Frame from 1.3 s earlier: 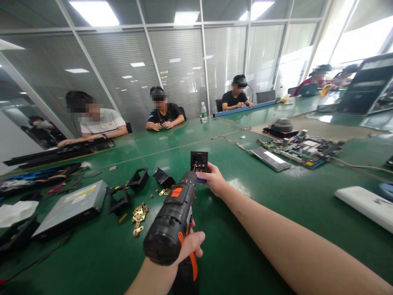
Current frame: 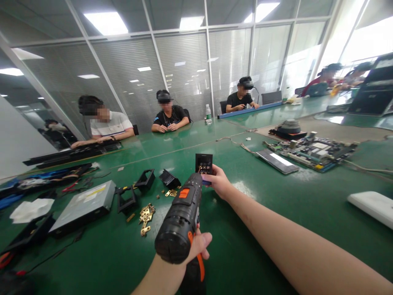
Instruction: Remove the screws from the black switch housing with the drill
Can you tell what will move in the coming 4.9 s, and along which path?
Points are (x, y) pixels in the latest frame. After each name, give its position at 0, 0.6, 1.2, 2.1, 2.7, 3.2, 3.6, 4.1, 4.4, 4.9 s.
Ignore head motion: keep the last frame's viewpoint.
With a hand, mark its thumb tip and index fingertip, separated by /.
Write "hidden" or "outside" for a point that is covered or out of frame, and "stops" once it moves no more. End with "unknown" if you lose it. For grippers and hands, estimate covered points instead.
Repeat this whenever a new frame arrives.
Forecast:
left hand: (210, 234)/(201, 232) (210, 232)/(203, 230) (205, 235)/(198, 229) (209, 234)/(203, 228) (206, 231)/(200, 222) (210, 232)/(201, 224) (208, 230)/(203, 227) (209, 230)/(203, 227) (209, 230)/(203, 230) (210, 231)/(199, 225)

